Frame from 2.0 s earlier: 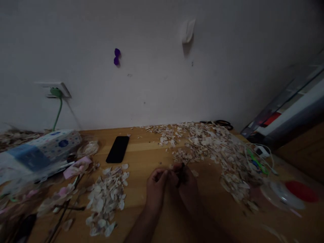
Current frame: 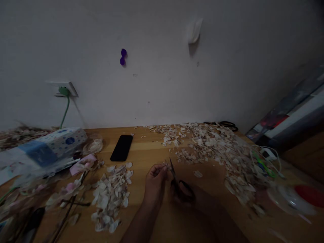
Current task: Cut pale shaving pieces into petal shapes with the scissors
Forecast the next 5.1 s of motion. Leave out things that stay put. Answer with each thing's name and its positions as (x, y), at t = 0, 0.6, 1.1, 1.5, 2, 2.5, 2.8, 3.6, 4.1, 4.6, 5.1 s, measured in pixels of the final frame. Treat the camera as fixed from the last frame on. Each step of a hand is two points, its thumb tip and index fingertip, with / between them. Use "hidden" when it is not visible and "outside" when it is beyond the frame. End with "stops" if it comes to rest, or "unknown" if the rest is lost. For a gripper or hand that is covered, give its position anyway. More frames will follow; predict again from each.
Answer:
black-handled scissors: (177, 184) (178, 181) (177, 187) (178, 186) (178, 185) (180, 178) (178, 177) (171, 178) stops
left hand: (166, 168)/(163, 168) (164, 166)/(162, 167) (161, 166)/(160, 168) (166, 168)/(164, 171) (166, 168)/(164, 169) (165, 168)/(164, 167) (159, 164)/(158, 164) (159, 165)/(157, 165) (158, 165)/(155, 165) (161, 166)/(158, 165) (162, 166)/(159, 165)
right hand: (180, 181)/(174, 195) (174, 182)/(182, 195) (179, 186)/(176, 199) (179, 185)/(177, 199) (177, 185)/(182, 200) (177, 177)/(182, 189) (172, 178)/(174, 178) (171, 184)/(171, 183) stops

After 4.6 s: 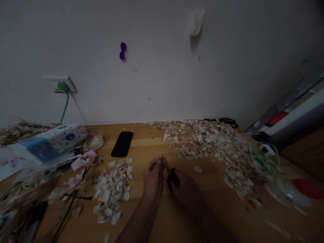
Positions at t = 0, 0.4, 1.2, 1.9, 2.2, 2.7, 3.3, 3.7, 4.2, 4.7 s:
left hand: (161, 161)/(158, 161) (162, 161)/(160, 161) (164, 162)/(162, 160) (165, 161)/(164, 160) (165, 162)/(164, 161) (165, 162)/(166, 160) (164, 159)/(166, 163) (165, 161)/(165, 162) (167, 164)/(166, 165) (166, 164)/(166, 165)

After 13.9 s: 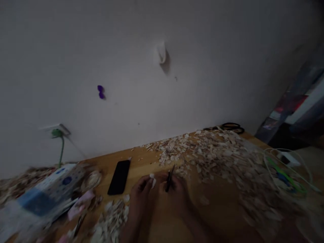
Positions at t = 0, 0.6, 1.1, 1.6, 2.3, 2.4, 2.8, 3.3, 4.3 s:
black-handled scissors: (170, 179) (211, 236) outside outside outside outside outside outside outside
broad pale shaving piece: (152, 178) (189, 233) outside outside outside outside outside (174, 242) outside
left hand: (154, 180)/(155, 179) (172, 236)/(173, 220) outside outside outside outside outside outside outside
right hand: (163, 182)/(162, 175) (195, 237)/(195, 227) outside outside outside outside outside outside outside

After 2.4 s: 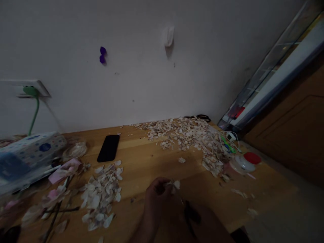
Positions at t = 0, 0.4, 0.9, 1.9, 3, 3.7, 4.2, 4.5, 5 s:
black-handled scissors: (187, 210) (197, 206) (185, 214) (188, 201) (180, 203) (181, 204) (181, 205) (181, 206) (184, 206)
broad pale shaving piece: (176, 185) (173, 189) (163, 178) (166, 178) (167, 179) (167, 181) (166, 180) (168, 181) (169, 182)
left hand: (171, 185)/(169, 182) (174, 186)/(171, 185) (166, 180)/(166, 182) (168, 181)/(169, 185) (172, 183)/(171, 186) (170, 182)/(171, 188) (171, 180)/(171, 186) (173, 181)/(172, 187) (175, 181)/(174, 188)
right hand: (186, 214)/(180, 214) (190, 201)/(184, 202) (183, 215)/(181, 207) (184, 198)/(178, 202) (178, 205)/(174, 210) (180, 206)/(174, 208) (180, 208)/(175, 211) (182, 210)/(175, 208) (185, 211)/(178, 208)

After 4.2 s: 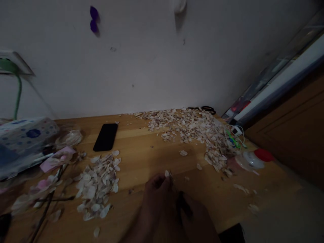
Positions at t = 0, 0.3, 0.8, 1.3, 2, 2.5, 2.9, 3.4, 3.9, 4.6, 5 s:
black-handled scissors: (181, 198) (181, 200) (184, 200) (184, 201) (186, 201) (186, 202) (187, 203) (188, 204) (189, 205) stops
broad pale shaving piece: (167, 174) (168, 175) (170, 177) (171, 178) (172, 180) (173, 181) (175, 184) (176, 185) stops
left hand: (173, 175)/(172, 181) (174, 176)/(173, 182) (177, 177)/(175, 183) (176, 178)/(174, 183) (175, 181)/(176, 187) (177, 180)/(175, 185) (173, 184)/(175, 187) (177, 183)/(175, 186) (177, 183)/(175, 187) (175, 187)/(174, 189) (177, 187)/(177, 191)
right hand: (180, 203)/(174, 204) (182, 204)/(174, 202) (184, 205)/(176, 200) (185, 206)/(178, 201) (187, 208)/(180, 204) (187, 208)/(180, 204) (188, 210)/(183, 204) (188, 210)/(183, 205) (188, 210)/(183, 207) (188, 212)/(184, 210) (192, 215)/(185, 209)

